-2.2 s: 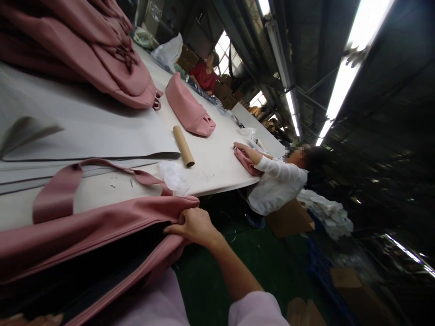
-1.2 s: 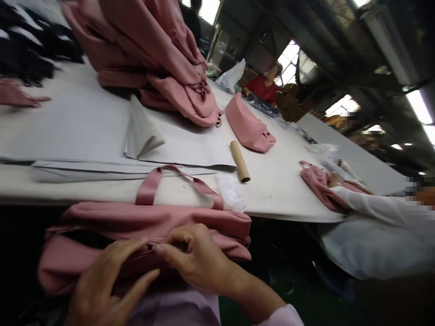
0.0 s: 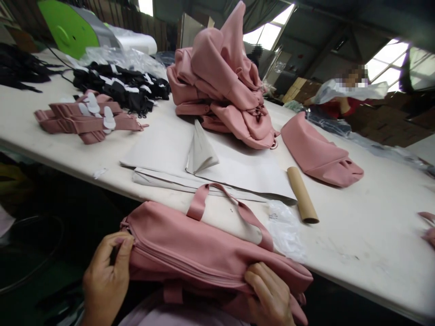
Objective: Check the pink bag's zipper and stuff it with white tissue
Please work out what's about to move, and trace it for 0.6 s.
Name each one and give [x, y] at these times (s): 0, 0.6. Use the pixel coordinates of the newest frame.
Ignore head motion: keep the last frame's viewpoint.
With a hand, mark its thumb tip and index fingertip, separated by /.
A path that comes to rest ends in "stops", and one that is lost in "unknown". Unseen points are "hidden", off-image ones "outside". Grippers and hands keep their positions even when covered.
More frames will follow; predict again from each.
right hand: [256, 280]/[243, 280] [254, 290]/[242, 285]

